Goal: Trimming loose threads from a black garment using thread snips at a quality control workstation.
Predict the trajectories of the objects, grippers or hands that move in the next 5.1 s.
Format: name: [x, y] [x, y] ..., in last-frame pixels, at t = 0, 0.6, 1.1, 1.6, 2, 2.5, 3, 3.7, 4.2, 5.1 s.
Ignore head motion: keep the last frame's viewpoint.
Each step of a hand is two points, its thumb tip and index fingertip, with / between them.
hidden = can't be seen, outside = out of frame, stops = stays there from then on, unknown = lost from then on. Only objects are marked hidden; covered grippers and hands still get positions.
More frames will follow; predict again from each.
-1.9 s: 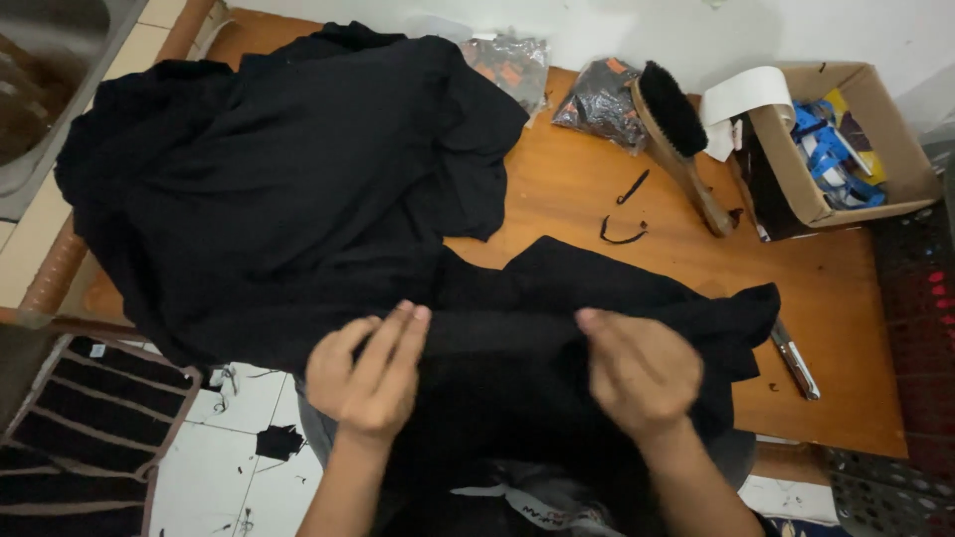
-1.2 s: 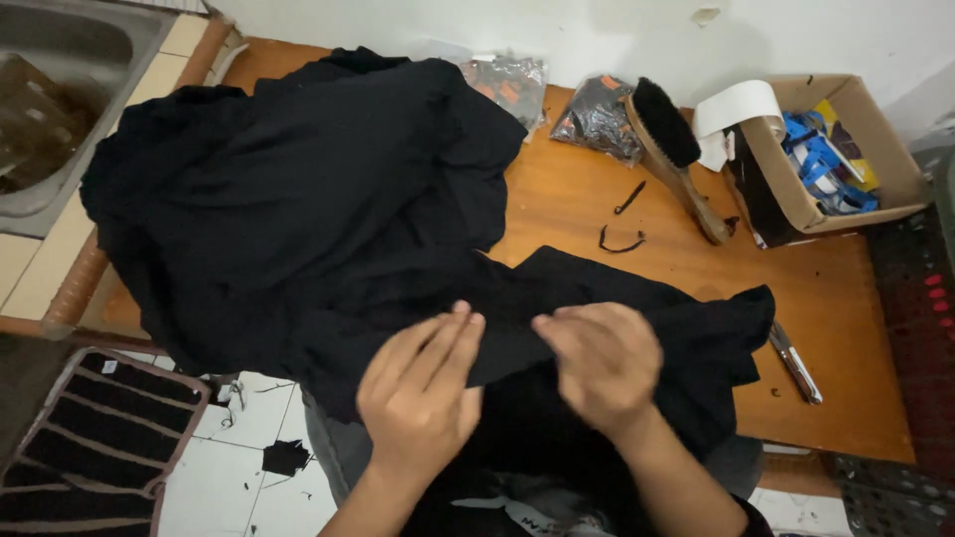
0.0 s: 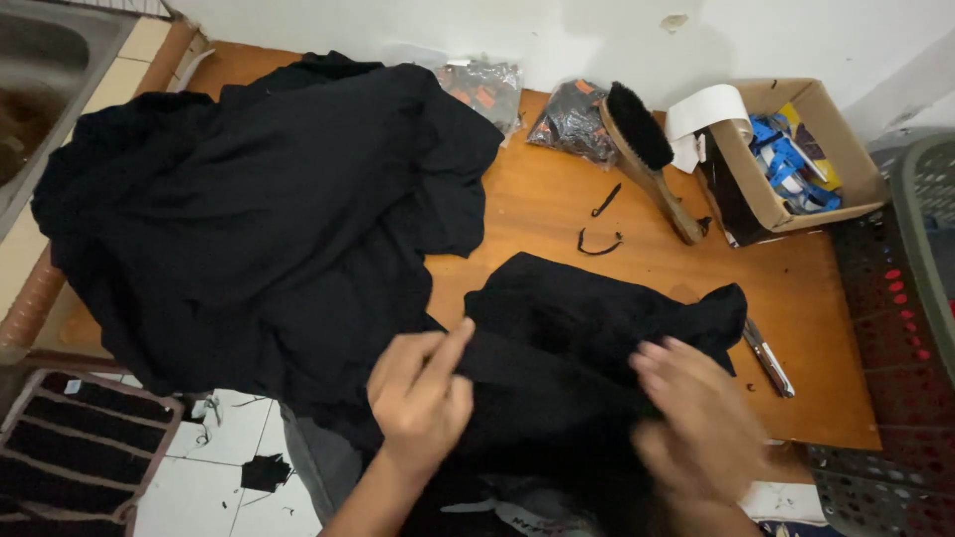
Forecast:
black garment: [560, 380] [493, 407] [585, 405] [526, 426] [532, 374] [542, 369] [533, 369] [527, 368] [518, 354] [531, 371]
left hand: [430, 356]/[468, 326] [440, 412]/[433, 400] [496, 451]/[463, 451] [229, 509]/[226, 458] [353, 369]/[366, 362] [359, 431]/[368, 417] [318, 396]/[325, 398] [301, 370]/[304, 349] [425, 370]/[433, 374] [349, 405]/[375, 365]
right hand: [658, 405]/[647, 377] [700, 411]/[672, 392] [848, 329]/[823, 331] [793, 415]/[774, 359] [763, 275]/[762, 248] [792, 249]/[777, 234] [782, 256]/[766, 234] [777, 270]/[771, 235] [512, 386]/[522, 327] [766, 281]/[741, 253]

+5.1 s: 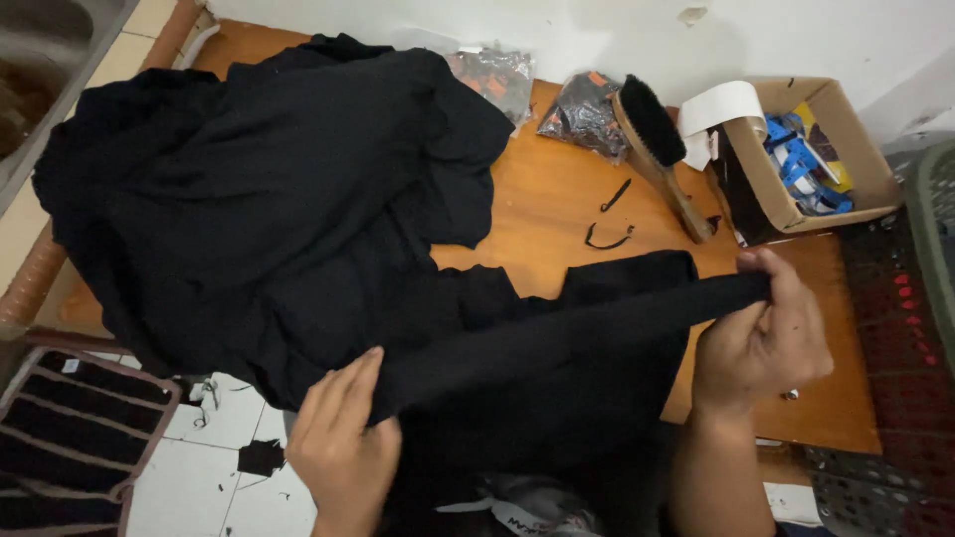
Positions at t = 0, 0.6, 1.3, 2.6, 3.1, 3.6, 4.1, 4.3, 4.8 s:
black garment: [537, 365] [528, 368] [499, 369] [497, 382] [506, 378] [524, 387] [513, 411] [514, 402] [518, 391]
left hand: [351, 393]/[378, 354] [384, 431]/[386, 435] [451, 392]/[465, 385] [410, 419]/[394, 399] [312, 363]/[312, 335] [405, 391]/[388, 437] [440, 410]/[446, 412] [414, 390]/[407, 358] [414, 381]/[406, 365]
right hand: [780, 282]/[756, 252] [738, 249]/[723, 227] [510, 400]/[498, 351] [555, 375]/[550, 344] [714, 326]/[703, 317] [658, 284]/[656, 255] [505, 388]/[493, 375] [528, 362]/[526, 344] [578, 310]/[562, 316]

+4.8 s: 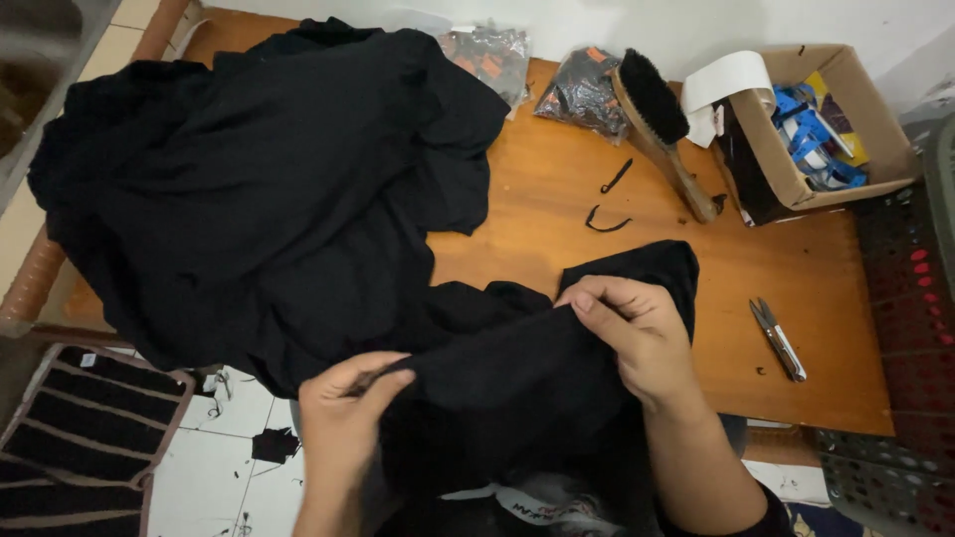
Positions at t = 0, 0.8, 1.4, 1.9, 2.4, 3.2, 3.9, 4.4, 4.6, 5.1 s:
black garment: [515, 380] [502, 387] [501, 404] [540, 367] [550, 368] [540, 365] [529, 360] [515, 363] [480, 365] [572, 358]
left hand: [411, 372]/[403, 356] [372, 370]/[356, 352] [473, 365]/[466, 377] [386, 350]/[372, 315] [416, 420]/[416, 400] [359, 378]/[370, 372] [323, 358]/[343, 373] [558, 453]/[569, 428] [543, 383]/[551, 338] [469, 338]/[477, 418]
right hand: [575, 297]/[558, 304] [591, 319]/[580, 296] [480, 366]/[478, 364] [885, 364]/[931, 389] [827, 246]/[816, 239] [832, 244]/[813, 246] [826, 252]/[807, 250] [640, 308]/[632, 302] [629, 345]/[622, 338] [706, 375]/[693, 382]

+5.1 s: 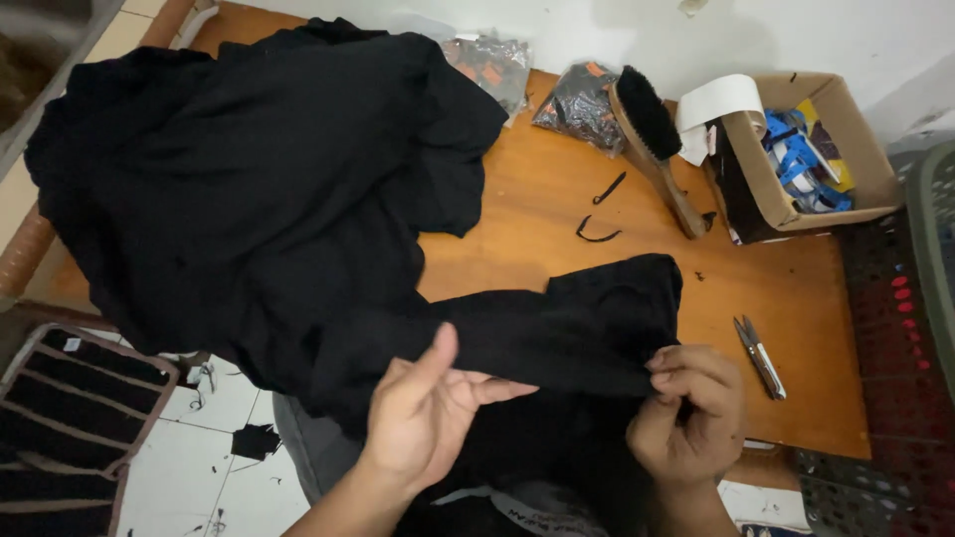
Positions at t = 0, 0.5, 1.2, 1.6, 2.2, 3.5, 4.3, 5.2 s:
black garment: [545, 358] [516, 366] [580, 323] [637, 232] [610, 148] [632, 189] [623, 205] [655, 198]
metal thread snips: [758, 357] [758, 357] [746, 336] [785, 299] [740, 52] [759, 71] [745, 69] [753, 59]
left hand: [445, 334]/[447, 412] [404, 369]/[484, 402] [557, 246]/[467, 306] [663, 99]/[666, 107] [673, 86]/[687, 60] [681, 125]/[694, 110] [654, 133]/[666, 118] [675, 107]/[675, 150]
right hand: [674, 380]/[661, 387] [653, 364]/[640, 379] [732, 362]/[738, 345] [790, 314]/[788, 292] [693, 99]/[704, 77] [717, 112]/[713, 114] [709, 106]/[702, 123] [717, 99]/[713, 102]

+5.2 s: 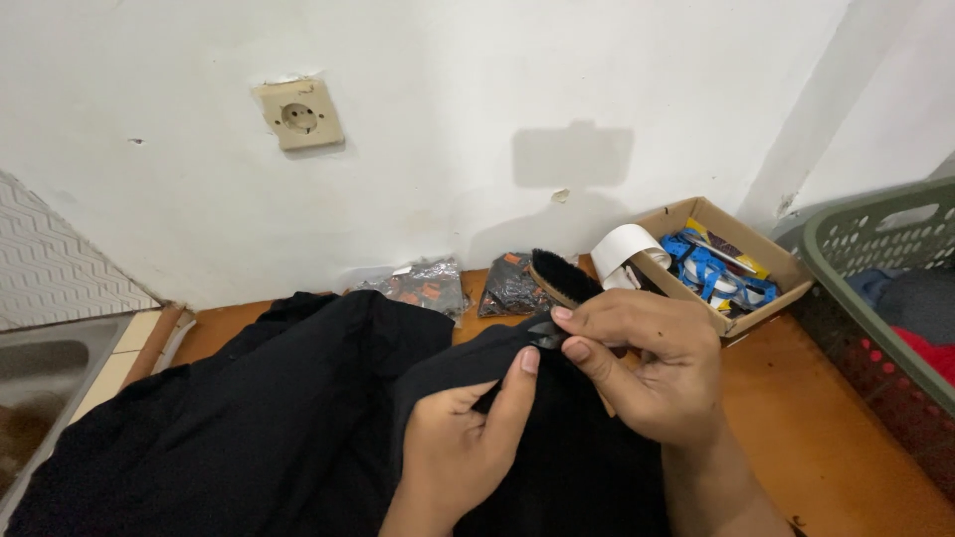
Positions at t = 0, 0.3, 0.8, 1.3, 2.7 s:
left hand: [532, 357]/[554, 381] [531, 372]/[485, 447] [507, 394]/[534, 352] [508, 393]/[539, 363] [516, 361]/[543, 338]
right hand: [561, 340]/[563, 336] [561, 334]/[564, 332] [564, 338]/[569, 319] [563, 344]/[569, 336] [554, 349]/[573, 354]

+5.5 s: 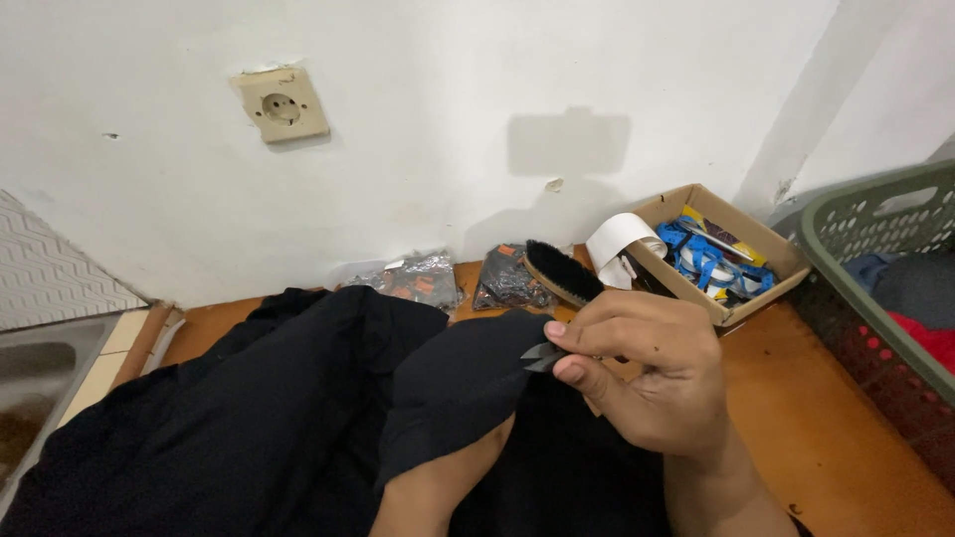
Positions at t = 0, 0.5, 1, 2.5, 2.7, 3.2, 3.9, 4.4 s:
black garment: hidden hidden [553, 427] [514, 405] [530, 423] [558, 373] [508, 380] [557, 362]
metal thread snips: [546, 358] [541, 363] [641, 337] [642, 389] [566, 379] [765, 382] [611, 429] [877, 362]
right hand: [552, 361]/[554, 350] [547, 364]/[555, 359] [630, 432]/[598, 313] [559, 381]/[588, 320] [587, 315]/[545, 323] [752, 298]/[721, 307] [586, 356]/[601, 363] [873, 260]/[829, 284]

